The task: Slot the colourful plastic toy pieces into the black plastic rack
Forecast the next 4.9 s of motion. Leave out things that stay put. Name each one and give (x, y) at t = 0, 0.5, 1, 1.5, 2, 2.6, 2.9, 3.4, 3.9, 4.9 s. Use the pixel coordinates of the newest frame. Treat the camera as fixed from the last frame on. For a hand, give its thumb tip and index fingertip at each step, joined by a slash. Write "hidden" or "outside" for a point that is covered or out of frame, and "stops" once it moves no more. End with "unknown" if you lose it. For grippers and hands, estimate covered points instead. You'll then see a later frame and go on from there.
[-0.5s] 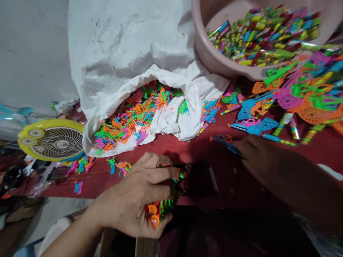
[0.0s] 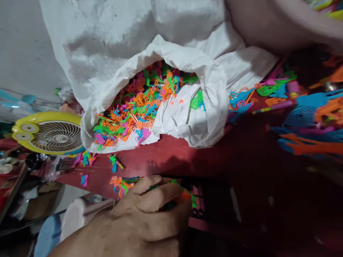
black plastic rack: (185, 200) (171, 193) (183, 224) (185, 245) (188, 245) outside outside (177, 250) (163, 235) (155, 221)
orange and blue toy piece: hidden (218, 167) (203, 176) (196, 159) (207, 173) (194, 179) (195, 176) (193, 169) (187, 169) (188, 158)
left hand: outside/(185, 237) outside/(182, 242) outside/(177, 254) outside outside/(177, 253) outside/(175, 250) outside/(175, 249) outside/(193, 228) outside/(181, 222) outside/(185, 197)

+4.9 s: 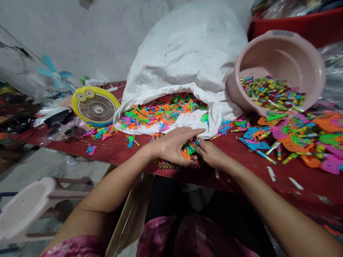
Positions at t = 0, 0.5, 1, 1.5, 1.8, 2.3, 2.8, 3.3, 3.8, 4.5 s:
black plastic rack: (174, 164) (180, 164) (199, 159) (174, 164) (166, 160) (165, 158) (173, 157) stops
orange and blue toy piece: (194, 145) (193, 147) (238, 142) (241, 148) stops
left hand: (195, 164)/(207, 133) (195, 166)/(208, 141) (191, 170)/(203, 136) (175, 178)/(165, 167) (161, 158)/(156, 158) (158, 154)/(157, 154) (167, 153)/(165, 153) (158, 154)/(161, 150) (163, 163)/(161, 157) (163, 164)/(162, 156)
right hand: (195, 147)/(192, 147) (197, 150)/(194, 151) (238, 143)/(240, 126) (190, 170)/(190, 167) (180, 178)/(176, 178) (177, 151)/(174, 150) (179, 147)/(182, 148) (190, 151)/(189, 149) (213, 156)/(209, 154) (214, 157)/(211, 155)

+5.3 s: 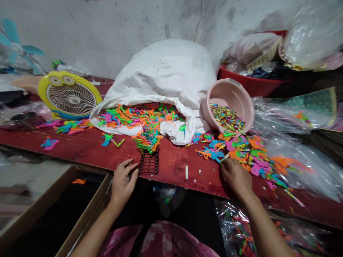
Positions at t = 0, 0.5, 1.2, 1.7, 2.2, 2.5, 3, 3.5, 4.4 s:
black plastic rack: (150, 158) (150, 158) (150, 158) (150, 158) (164, 166) (165, 168) (168, 166) stops
blue and purple toy piece: (217, 156) (193, 150) (149, 160) (176, 148) (190, 151) (191, 153) (185, 153) (181, 155) (181, 152)
left hand: (137, 170)/(139, 164) (158, 175)/(161, 169) (156, 168)/(155, 172) (134, 145)/(127, 136) (153, 161)/(150, 151) (164, 146)/(162, 134) (174, 148)/(181, 143) (174, 147)/(181, 142) (177, 148)/(181, 141)
right hand: (224, 165)/(223, 164) (195, 166)/(196, 163) (157, 170)/(155, 168) (167, 156)/(167, 158) (178, 155)/(177, 153) (181, 157)/(180, 156) (175, 157)/(173, 156) (175, 159)/(175, 162) (175, 157)/(172, 156)

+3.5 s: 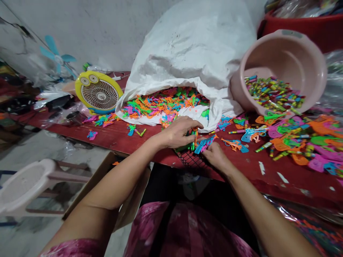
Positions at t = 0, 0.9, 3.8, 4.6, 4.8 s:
black plastic rack: (190, 156) (191, 156) (186, 156) (177, 155) (176, 155)
left hand: (195, 136)/(204, 130) (199, 137)/(204, 129) (199, 142)/(193, 139) (179, 150)/(180, 144) (178, 148)/(176, 146)
right hand: (197, 148)/(198, 151) (197, 147)/(193, 145) (191, 144)/(188, 144) (184, 154)/(182, 155) (179, 151)/(178, 150)

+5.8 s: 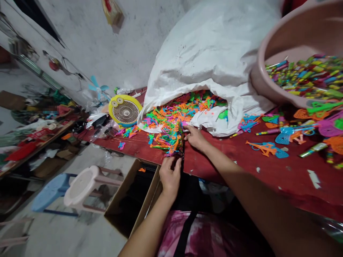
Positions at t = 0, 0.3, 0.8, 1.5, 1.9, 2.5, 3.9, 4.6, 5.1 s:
black plastic rack: (179, 146) (175, 144) (171, 147) (170, 148) (166, 149) (162, 150) (160, 151) (162, 149) (177, 157)
left hand: (180, 160)/(180, 159) (173, 155)/(174, 158) (165, 152)/(165, 155) (156, 152)/(153, 152) (153, 147)/(154, 145) (158, 150)/(158, 147) (163, 154)/(164, 154) (169, 151)/(169, 150) (189, 160)/(192, 160)
right hand: (188, 137)/(181, 128) (184, 138)/(179, 131) (184, 142)/(183, 137) (185, 142)/(184, 140) (178, 144)/(176, 129) (163, 144)/(162, 139) (164, 145)/(163, 138) (165, 144)/(163, 137) (188, 157)/(187, 148)

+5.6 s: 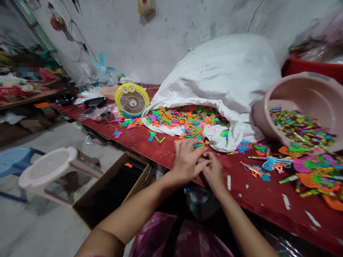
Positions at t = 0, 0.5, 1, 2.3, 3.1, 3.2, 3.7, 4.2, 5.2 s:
black plastic rack: (201, 163) (187, 165) (187, 162) (183, 154) (189, 158) (193, 159) (200, 157) (208, 158) (205, 155)
left hand: (207, 161)/(205, 152) (202, 149)/(202, 146) (197, 147)/(194, 147) (177, 143)/(175, 139) (183, 155)/(182, 146) (186, 159)/(185, 149) (197, 157)/(198, 151) (214, 148)/(217, 147) (225, 150)/(215, 150)
right hand: (200, 159)/(200, 158) (196, 155)/(195, 158) (193, 154)/(193, 153) (190, 150)/(194, 150) (195, 150)/(196, 150) (198, 151)/(198, 150) (213, 154)/(208, 147) (290, 187)/(281, 182) (274, 162)/(265, 160)

